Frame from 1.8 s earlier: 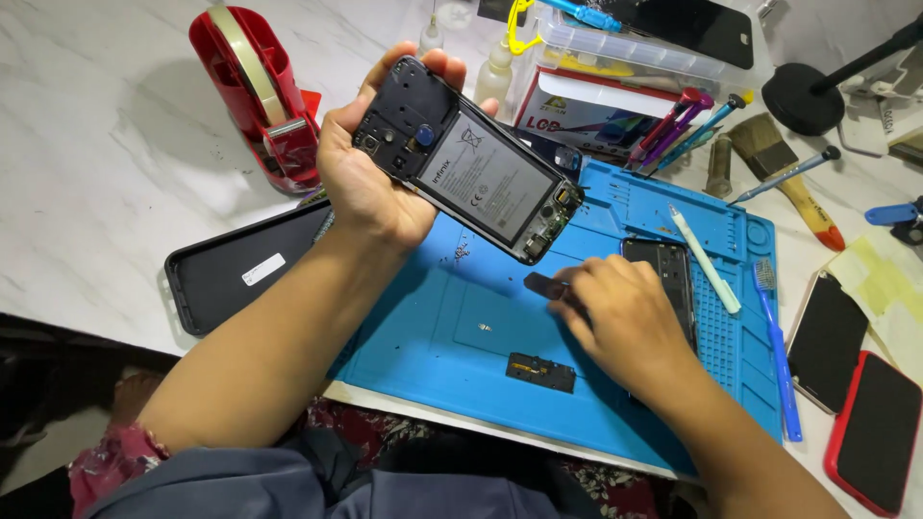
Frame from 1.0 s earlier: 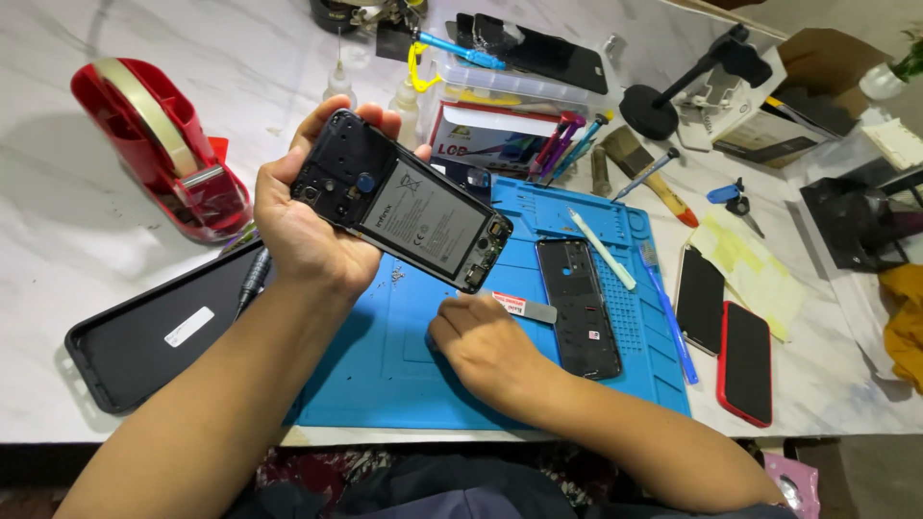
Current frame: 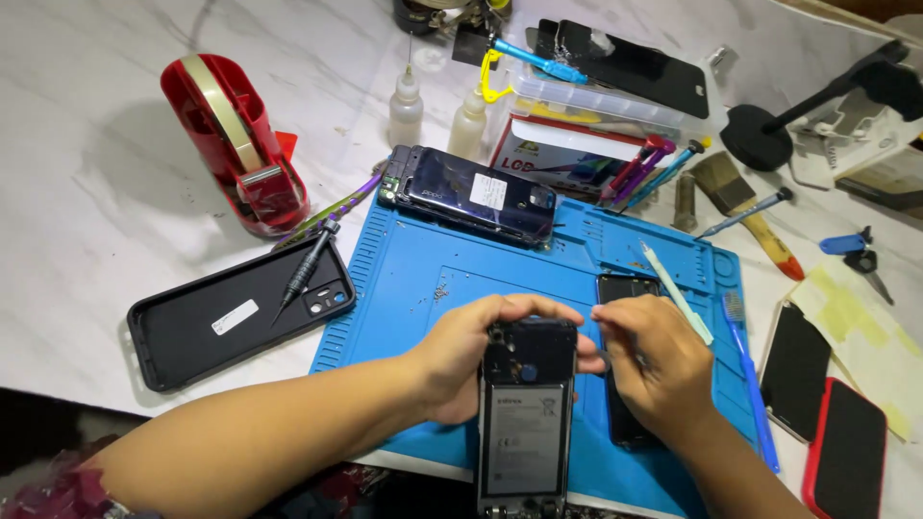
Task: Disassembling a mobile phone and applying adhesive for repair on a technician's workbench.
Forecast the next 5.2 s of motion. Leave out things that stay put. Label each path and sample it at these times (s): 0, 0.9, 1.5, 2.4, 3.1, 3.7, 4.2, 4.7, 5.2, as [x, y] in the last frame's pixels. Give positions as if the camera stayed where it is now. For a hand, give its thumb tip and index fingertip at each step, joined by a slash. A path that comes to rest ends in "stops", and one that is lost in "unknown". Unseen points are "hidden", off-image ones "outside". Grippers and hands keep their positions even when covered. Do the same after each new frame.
left hand: [531, 310]/[579, 322] [531, 332]/[575, 338] [530, 332]/[574, 334] [531, 330]/[572, 331] [516, 282]/[575, 318] [512, 276]/[584, 321] [508, 273]/[578, 318] [512, 276]/[578, 321] [524, 286]/[582, 325]
right hand: [606, 323]/[598, 314] [545, 397]/[535, 379] [544, 389]/[522, 382] [541, 388]/[540, 377] [543, 402]/[588, 379] [588, 374]/[603, 351] [606, 357]/[584, 342] [591, 374]/[589, 364] [581, 367]/[591, 363]

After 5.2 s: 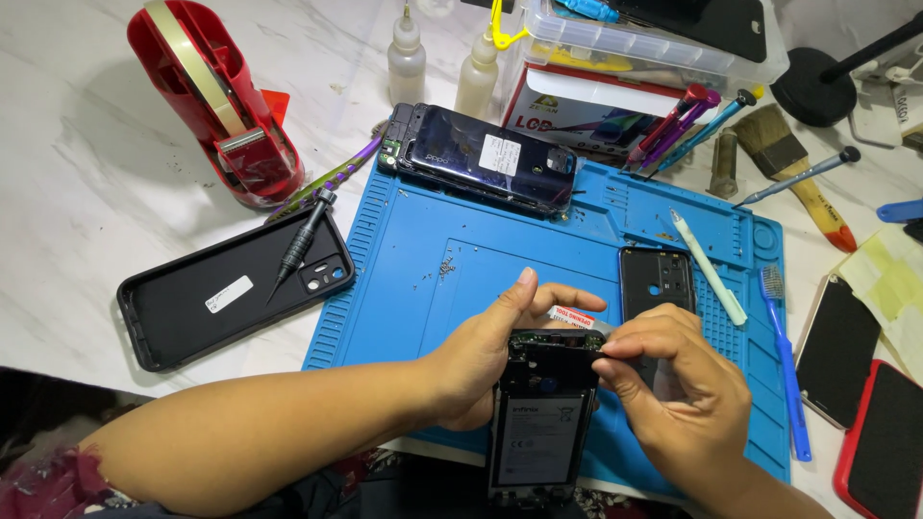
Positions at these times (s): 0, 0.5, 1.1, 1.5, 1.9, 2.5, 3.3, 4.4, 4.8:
opened Infinix phone with exposed battery: [544, 418] [540, 410] [543, 412] [550, 414] [566, 421] [584, 388] [580, 433] [590, 407] [591, 408]
left hand: [534, 267]/[600, 309] [522, 250]/[586, 301] [525, 251]/[587, 299] [531, 251]/[599, 308] [540, 290]/[630, 331] [567, 338]/[618, 292] [564, 411]/[566, 407] [573, 440]/[560, 437] [573, 447]/[562, 445]
right hand: [597, 358]/[609, 355] [598, 350]/[610, 349] [604, 364]/[613, 355] [611, 362]/[624, 356] [637, 381]/[653, 377] [661, 389]/[724, 348] [587, 454]/[692, 470] [606, 465]/[698, 465] [608, 468]/[699, 467]

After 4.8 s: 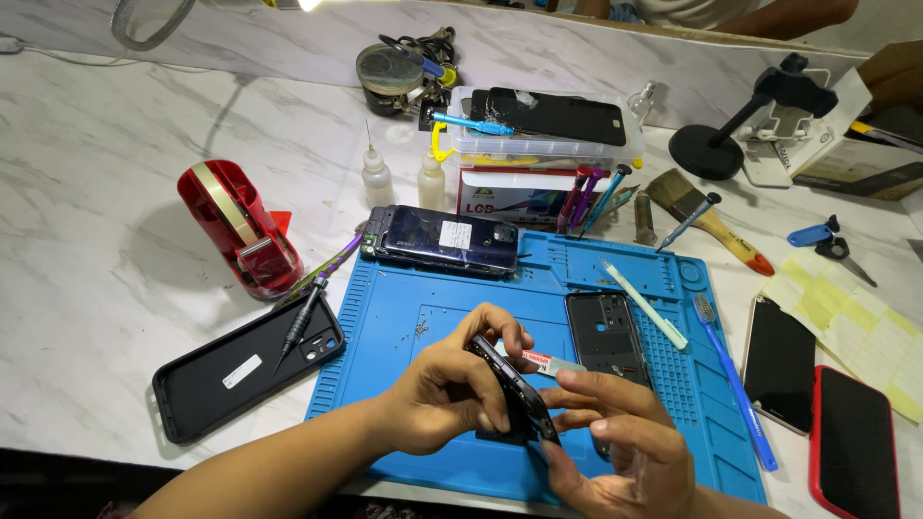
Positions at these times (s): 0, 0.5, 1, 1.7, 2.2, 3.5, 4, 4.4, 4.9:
opened Infinix phone with exposed battery: [515, 396] [518, 397] [535, 387] [510, 341] [515, 349] [483, 309] [489, 330] [497, 375] [509, 390]
flat metal pry tool with red label: [539, 360] [539, 360] [539, 360] [539, 360] [539, 360] [539, 360] [554, 363] [543, 351] [524, 343]
small black speaker cover piece: [496, 432] [496, 432] [496, 432] [487, 431] [499, 460] [605, 310] [593, 305] stops
left hand: [494, 419]/[494, 427] [504, 422]/[495, 429] [509, 371]/[525, 361] [475, 310]/[492, 265] [482, 313]/[497, 274] [428, 249]/[439, 230] [451, 260]/[469, 246] [481, 289]/[500, 277] [488, 327]/[519, 296]
right hand: [547, 455]/[601, 430] [547, 462]/[604, 434] [560, 416]/[593, 394] [505, 428]/[490, 414] [489, 448]/[486, 457] [618, 310]/[616, 307] [555, 355]/[552, 342] [556, 357]/[553, 342] [552, 354]/[561, 346]

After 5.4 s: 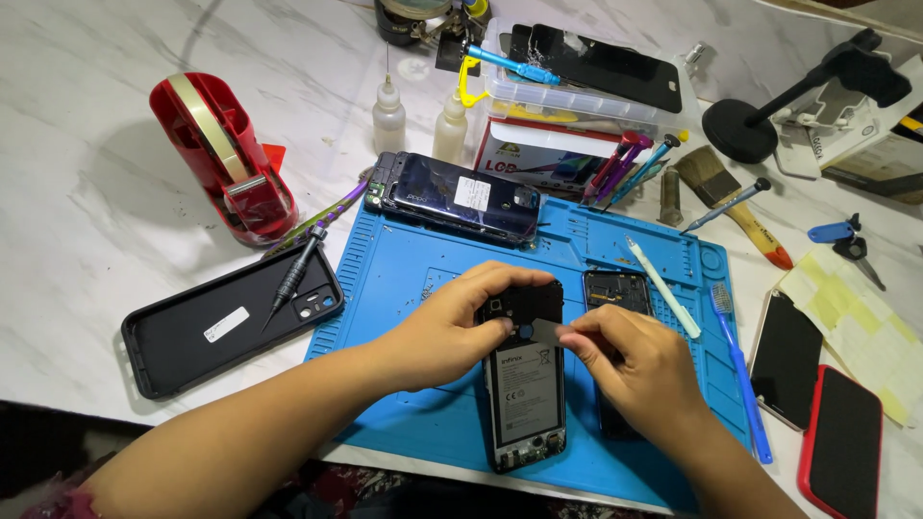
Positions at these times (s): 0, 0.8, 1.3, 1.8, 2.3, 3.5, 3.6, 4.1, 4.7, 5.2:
opened Infinix phone with exposed battery: [525, 376] [524, 377] [524, 376] [525, 379] [526, 378] [521, 371] [521, 370] [519, 372] [507, 369] [514, 374]
flat metal pry tool with red label: [549, 332] [552, 332] [548, 335] [543, 349] [541, 356] [532, 325] [533, 321] [557, 332] [560, 390] [560, 390]
left hand: [502, 325]/[550, 281] [516, 318]/[550, 283] [515, 307]/[547, 282] [516, 296]/[524, 292] [515, 299]/[530, 295] [523, 334]/[521, 287] [518, 334]/[520, 286] [521, 334]/[514, 283] [512, 326]/[491, 281] [517, 321]/[505, 283]
right hand: [563, 341]/[569, 337] [576, 338]/[589, 338] [560, 348]/[569, 338] [548, 359]/[559, 349] [554, 370]/[563, 360] [562, 352]/[548, 326] [565, 349]/[550, 321] [569, 348]/[553, 320] [696, 288]/[691, 273] [717, 265]/[708, 259]

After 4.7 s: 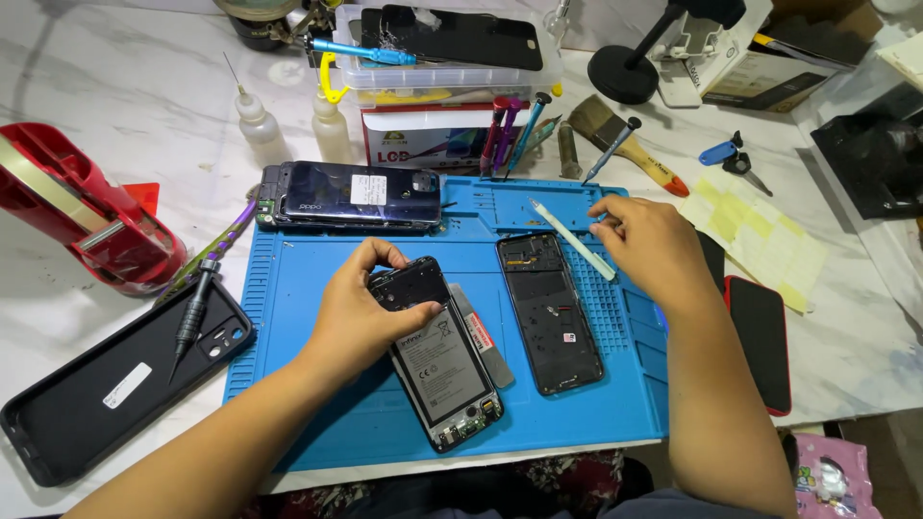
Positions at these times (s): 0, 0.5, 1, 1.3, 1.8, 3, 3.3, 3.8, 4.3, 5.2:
opened Infinix phone with exposed battery: [436, 355] [441, 359] [453, 341] [461, 349] [446, 352] [446, 357] stops
dark gray precision screwdriver: [193, 316] [193, 316] [193, 316] [299, 285] [501, 225] [466, 297] stops
left hand: [431, 312]/[401, 274] [433, 307]/[413, 273] [434, 287]/[425, 257] [435, 287]/[430, 263] [424, 301]/[428, 268] [410, 306]/[422, 270] [412, 308]/[425, 272] [415, 305]/[429, 267] [417, 309]/[428, 268] [423, 311]/[433, 267]
right hand: [600, 235]/[594, 221] [607, 209]/[598, 205] [115, 371]/[144, 372] [116, 336]/[151, 340] [480, 250]/[487, 225] [446, 317]/[479, 292] [450, 314]/[482, 288] [452, 314]/[490, 282] [446, 316]/[487, 287] [436, 321]/[475, 280]

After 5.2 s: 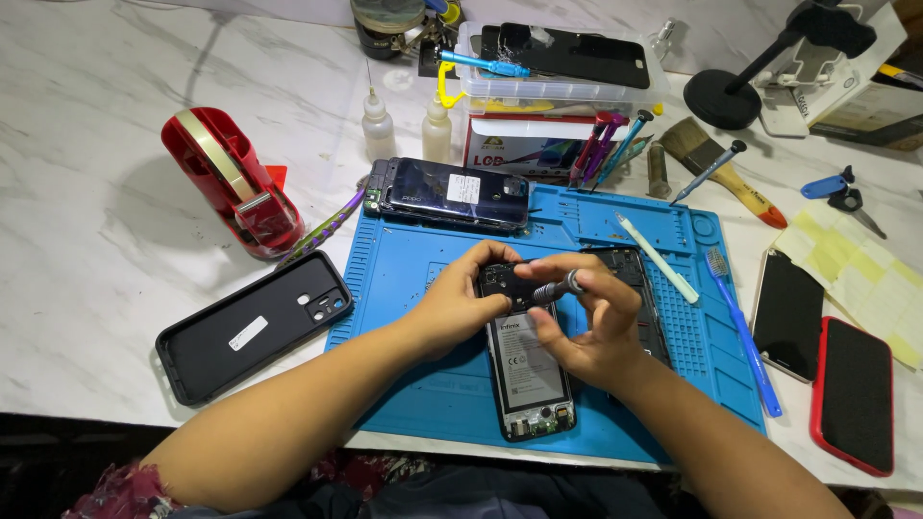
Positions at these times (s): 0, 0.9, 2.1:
right hand: [526, 310]/[575, 274] [548, 306]/[583, 269] [534, 309]/[574, 271]

